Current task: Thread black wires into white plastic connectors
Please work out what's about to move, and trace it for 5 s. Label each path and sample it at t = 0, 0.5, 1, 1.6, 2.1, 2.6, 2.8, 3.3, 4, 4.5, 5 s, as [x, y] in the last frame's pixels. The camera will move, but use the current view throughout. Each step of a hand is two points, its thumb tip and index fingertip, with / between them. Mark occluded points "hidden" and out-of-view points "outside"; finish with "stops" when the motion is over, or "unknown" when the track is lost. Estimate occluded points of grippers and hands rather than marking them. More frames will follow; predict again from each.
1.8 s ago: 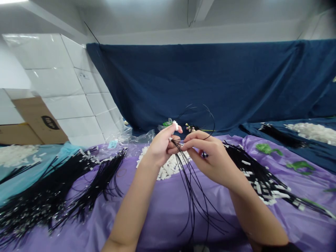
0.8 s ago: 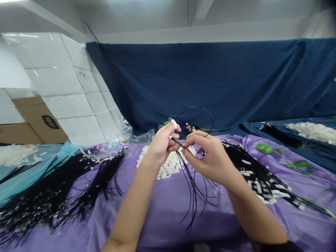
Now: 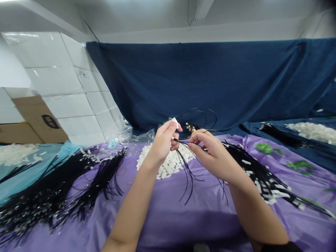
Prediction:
bundle of black wires: [184, 148] [182, 150] [178, 152] [182, 155] [181, 154] [181, 153] [182, 152] [177, 152] [178, 149] [187, 155] [188, 158]
white plastic connector: [174, 122] [174, 122] [175, 125] [182, 127] [179, 126] [175, 124] [177, 125] [178, 126] [168, 119] [187, 133] [190, 136]
left hand: [178, 120]/[179, 131] [178, 121]/[178, 132] [176, 123]/[179, 131] [183, 125]/[186, 135] [181, 123]/[183, 133] [178, 121]/[180, 131] [180, 122]/[181, 132] [177, 124]/[180, 131] [172, 118]/[174, 128] [189, 132]/[190, 143] [192, 137]/[190, 147]
right hand: [191, 145]/[191, 148] [188, 146]/[188, 152] [187, 145]/[178, 142] [183, 148]/[179, 149] [183, 155]/[181, 153] [184, 151]/[183, 152] [183, 147]/[187, 151] [196, 143]/[196, 141] [278, 173]/[249, 157] [198, 136]/[199, 138] [199, 137]/[200, 140]

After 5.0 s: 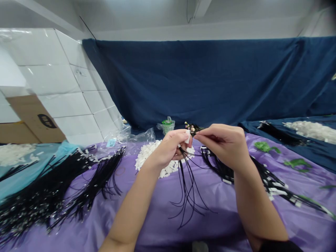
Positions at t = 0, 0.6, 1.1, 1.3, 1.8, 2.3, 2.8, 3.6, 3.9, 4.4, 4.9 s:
bundle of black wires: [186, 157] [186, 157] [185, 154] [182, 151] [181, 149] [182, 150] [185, 152] [186, 154] [187, 154] [187, 156] [187, 153]
white plastic connector: [187, 135] [189, 134] [186, 132] [176, 125] [174, 124] [177, 127] [184, 129] [186, 129] stops
left hand: [190, 136]/[188, 146] [193, 135]/[187, 146] [187, 129]/[186, 140] [179, 124]/[179, 134] [177, 124]/[178, 132] [180, 126]/[180, 136] [187, 128]/[188, 138] [190, 129]/[189, 139] [192, 132]/[190, 142] [193, 131]/[187, 142] [192, 129]/[187, 133]
right hand: [196, 136]/[198, 139] [200, 138]/[199, 143] [199, 134]/[198, 133] [190, 148]/[190, 148] [185, 143]/[185, 145] [244, 105]/[238, 106] [200, 133]/[199, 133] [198, 132]/[196, 136] [198, 131]/[199, 137] [197, 131]/[197, 138] [197, 129]/[196, 132]

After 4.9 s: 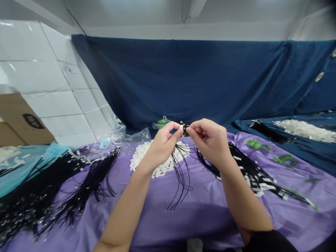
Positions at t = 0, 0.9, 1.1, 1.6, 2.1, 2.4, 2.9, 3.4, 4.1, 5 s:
bundle of black wires: [181, 153] [169, 148] [167, 147] [169, 148] [178, 150] [178, 152] [179, 152] [178, 153] [165, 149] [180, 151]
white plastic connector: [181, 128] [162, 120] [158, 121] [162, 122] [179, 130] [179, 130] [181, 131] [181, 131] [156, 120] [181, 126]
left hand: [185, 128]/[181, 133] [162, 119]/[164, 124] [159, 118]/[160, 123] [166, 120]/[166, 125] [182, 127]/[178, 134] [182, 129]/[178, 136] [185, 130]/[179, 137] [185, 131]/[180, 137] [159, 118]/[158, 123] [184, 127]/[182, 130]
right hand: [190, 129]/[190, 132] [175, 144]/[175, 139] [194, 155]/[193, 155] [271, 134]/[258, 143] [196, 131]/[192, 134] [198, 134]/[194, 138] [196, 134]/[192, 137] [194, 133]/[190, 139] [183, 161]/[180, 165] [193, 135]/[192, 139]

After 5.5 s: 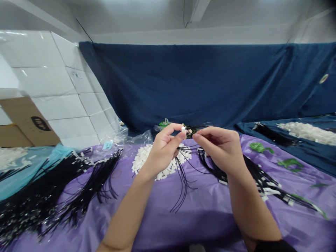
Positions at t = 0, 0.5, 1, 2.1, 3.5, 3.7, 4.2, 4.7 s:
bundle of black wires: [182, 153] [184, 152] [179, 148] [176, 145] [173, 148] [174, 148] [170, 151] [161, 150]
white plastic connector: [183, 130] [185, 131] [173, 123] [163, 121] [165, 122] [165, 122] [162, 123] [151, 118]
left hand: [187, 131]/[185, 132] [187, 134]/[189, 133] [176, 124]/[175, 127] [164, 118]/[164, 124] [165, 119]/[168, 125] [166, 119]/[167, 124] [161, 119]/[165, 125] [152, 115]/[153, 123]
right hand: [195, 137]/[195, 141] [195, 131]/[196, 140] [199, 127]/[198, 132] [171, 157]/[178, 163] [166, 153]/[174, 158] [167, 151]/[172, 155] [166, 150]/[173, 155] [232, 183]/[229, 199]

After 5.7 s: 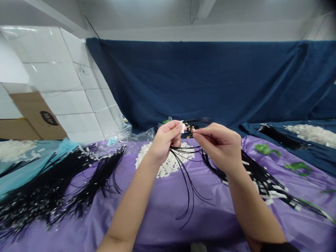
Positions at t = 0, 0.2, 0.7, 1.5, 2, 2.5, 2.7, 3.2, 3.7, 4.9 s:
bundle of black wires: [182, 153] [182, 153] [182, 153] [179, 149] [177, 142] [178, 145] [180, 144] [182, 147] stops
white plastic connector: [183, 127] [184, 127] [184, 128] [175, 123] [165, 119] [166, 120] [169, 121] [175, 122] [183, 126] [176, 122]
left hand: [185, 124]/[183, 132] [187, 125]/[181, 134] [188, 126]/[183, 133] [178, 120]/[173, 129] [169, 115]/[165, 126] [170, 117]/[167, 125] [172, 118]/[168, 127] [177, 119]/[174, 127] [185, 124]/[181, 127] [180, 120]/[175, 128]
right hand: [196, 135]/[193, 135] [197, 136]/[194, 136] [197, 136]/[194, 137] [197, 136]/[193, 133] [176, 150]/[174, 153] [183, 144]/[179, 146] [203, 127]/[197, 127] [228, 121]/[227, 123] [196, 136]/[194, 139] [212, 128]/[208, 131]

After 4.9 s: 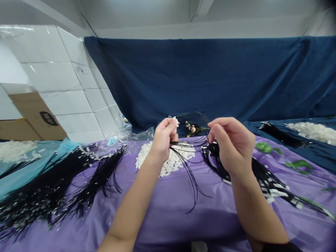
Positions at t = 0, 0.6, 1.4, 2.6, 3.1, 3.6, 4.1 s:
bundle of black wires: [183, 147] [174, 143] [173, 141] [180, 146] [181, 151] stops
white plastic connector: [175, 121] [169, 120] [171, 120] [171, 120] [182, 126] stops
left hand: [180, 119]/[174, 127] [169, 118]/[172, 124] [171, 119]/[172, 125] [174, 118]/[171, 127] [186, 123]/[178, 133] stops
right hand: [212, 127]/[208, 130] [176, 162]/[178, 167] [185, 145]/[186, 151] [227, 179]/[219, 172] [196, 136]/[196, 138] stops

